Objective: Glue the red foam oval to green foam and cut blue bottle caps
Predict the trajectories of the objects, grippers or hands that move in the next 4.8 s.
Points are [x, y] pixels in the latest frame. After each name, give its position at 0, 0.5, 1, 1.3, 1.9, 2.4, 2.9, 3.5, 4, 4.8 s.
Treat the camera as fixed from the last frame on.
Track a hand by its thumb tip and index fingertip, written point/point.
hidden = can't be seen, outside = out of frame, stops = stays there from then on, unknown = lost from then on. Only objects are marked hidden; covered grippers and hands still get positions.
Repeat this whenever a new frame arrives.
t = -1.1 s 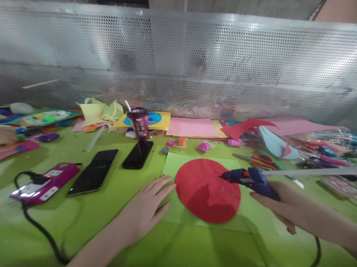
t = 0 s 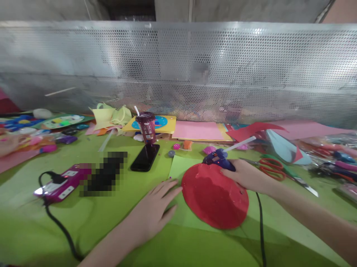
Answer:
blue hot glue gun: [218, 159] [228, 180] [225, 193] [213, 174] [209, 179] [213, 187] [220, 176] [249, 177] [264, 163] [261, 164]
left hand: [175, 205]/[183, 188] [175, 205]/[184, 188] [176, 204]/[184, 187] [176, 204]/[184, 188] [176, 204]/[184, 187] [176, 203]/[184, 187] [175, 204]/[184, 188] [176, 205]/[183, 186] [186, 163]/[184, 162] [190, 201]/[190, 203]
right hand: [220, 171]/[225, 175] [231, 199]/[233, 199] [228, 210]/[223, 199] [221, 189]/[219, 189] [214, 189]/[215, 190] [230, 203]/[233, 206] [233, 191]/[246, 197] [254, 196]/[268, 204] [261, 172]/[252, 175] [256, 173]/[252, 174]

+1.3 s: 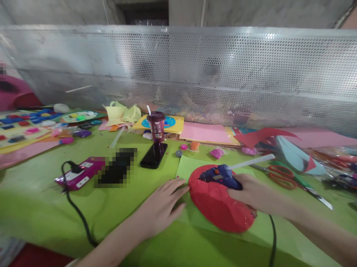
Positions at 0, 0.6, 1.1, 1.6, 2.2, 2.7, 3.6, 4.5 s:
blue hot glue gun: [221, 177] [217, 181] [221, 189] [230, 178] [260, 182] [275, 169] [271, 171] [318, 168]
red foam oval: [222, 198] [222, 198] [222, 198] [222, 198] [222, 198] [222, 198] [225, 197] [260, 199]
left hand: [183, 203]/[191, 188] [183, 203]/[191, 187] [183, 202]/[191, 187] [182, 203]/[191, 188] [184, 204]/[190, 186] [193, 164]/[191, 163] [198, 202]/[197, 204] [210, 177]/[214, 179]
right hand: [229, 192]/[227, 192] [222, 192]/[223, 193] [240, 207]/[242, 210] [243, 195]/[257, 201] [265, 201]/[279, 210] [272, 178]/[262, 181] [265, 179]/[261, 180] [305, 179]/[303, 184]

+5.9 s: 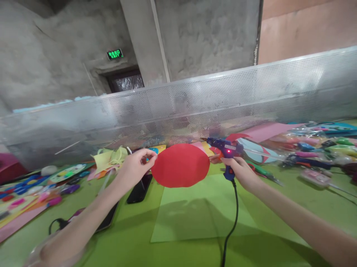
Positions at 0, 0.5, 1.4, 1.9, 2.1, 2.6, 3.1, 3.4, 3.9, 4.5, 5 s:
blue hot glue gun: [227, 150] [221, 149] [227, 162] [225, 168] [223, 171] [222, 173] [222, 174] [226, 172] [229, 168] [235, 164] [240, 162]
red foam oval: [181, 165] [179, 165] [197, 197] [200, 204] stops
left hand: [155, 157]/[155, 158] [156, 157]/[156, 159] [175, 176]/[175, 180] [178, 183]/[178, 187] [180, 184]/[178, 189] [179, 185]/[178, 190] [178, 185]/[177, 185] [197, 198]/[199, 189] [205, 206]/[204, 186] [207, 186]/[201, 166] [216, 193]/[210, 173]
right hand: [221, 158]/[214, 162] [215, 157]/[208, 158] [227, 171]/[224, 176] [223, 175]/[223, 182] [223, 177]/[223, 183] [220, 182]/[224, 186] [220, 181]/[224, 186] [223, 181]/[226, 186] [226, 175]/[223, 179] [230, 170]/[226, 174] [234, 169]/[229, 171]

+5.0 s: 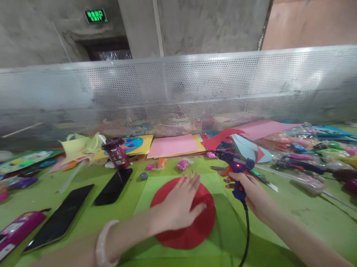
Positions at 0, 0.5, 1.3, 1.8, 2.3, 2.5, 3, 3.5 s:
blue hot glue gun: [236, 164] [235, 164] [234, 163] [188, 167] [139, 167] [135, 168] [134, 181] [131, 181]
red-handled scissors: [222, 170] [222, 170] [222, 170] [222, 170] [211, 173] [209, 173] [179, 193] [172, 180]
left hand: [204, 201]/[199, 174] [204, 198]/[199, 174] [209, 196]/[205, 183] [188, 197]/[194, 202] [143, 195]/[148, 197] [138, 196]/[145, 197] [137, 208]/[144, 208] [135, 208]/[142, 205]
right hand: [228, 173]/[222, 173] [228, 172]/[223, 173] [226, 170]/[218, 173] [200, 184]/[197, 184] unknown

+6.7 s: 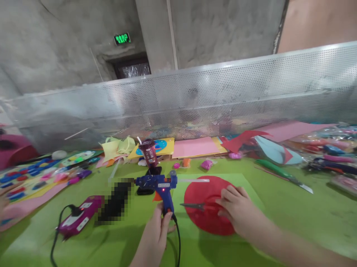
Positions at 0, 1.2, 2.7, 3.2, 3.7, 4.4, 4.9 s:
red-handled scissors: [205, 207] [219, 193] [197, 196] [198, 181] [202, 178] [210, 186] [210, 182]
left hand: [169, 209]/[169, 205] [166, 209]/[168, 205] [168, 209]/[171, 208] [169, 209]/[172, 209] [169, 211]/[172, 209] [168, 212]/[171, 212] [168, 213]/[170, 212]
right hand: [218, 212]/[214, 207] [226, 191]/[230, 189] [201, 200]/[201, 200] [200, 186]/[200, 183] [204, 183]/[202, 178] [211, 190]/[210, 187] [212, 185]/[211, 181]

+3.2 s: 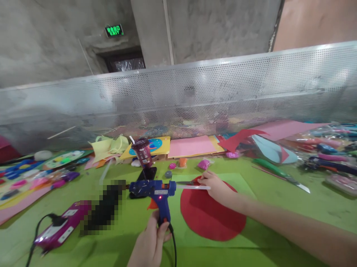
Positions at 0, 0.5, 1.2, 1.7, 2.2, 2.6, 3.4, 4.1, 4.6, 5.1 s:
red-handled scissors: [195, 182] [199, 179] [208, 187] [208, 182] [213, 205] [213, 203] [217, 188] [208, 226] [184, 207] [194, 179]
right hand: [198, 187]/[197, 184] [202, 184]/[200, 179] [209, 191]/[208, 188] [210, 186]/[209, 182] [219, 204]/[215, 198] [219, 205]/[215, 200] [224, 189]/[219, 188] [217, 228]/[209, 220] [188, 206]/[184, 203] [190, 184]/[190, 178]

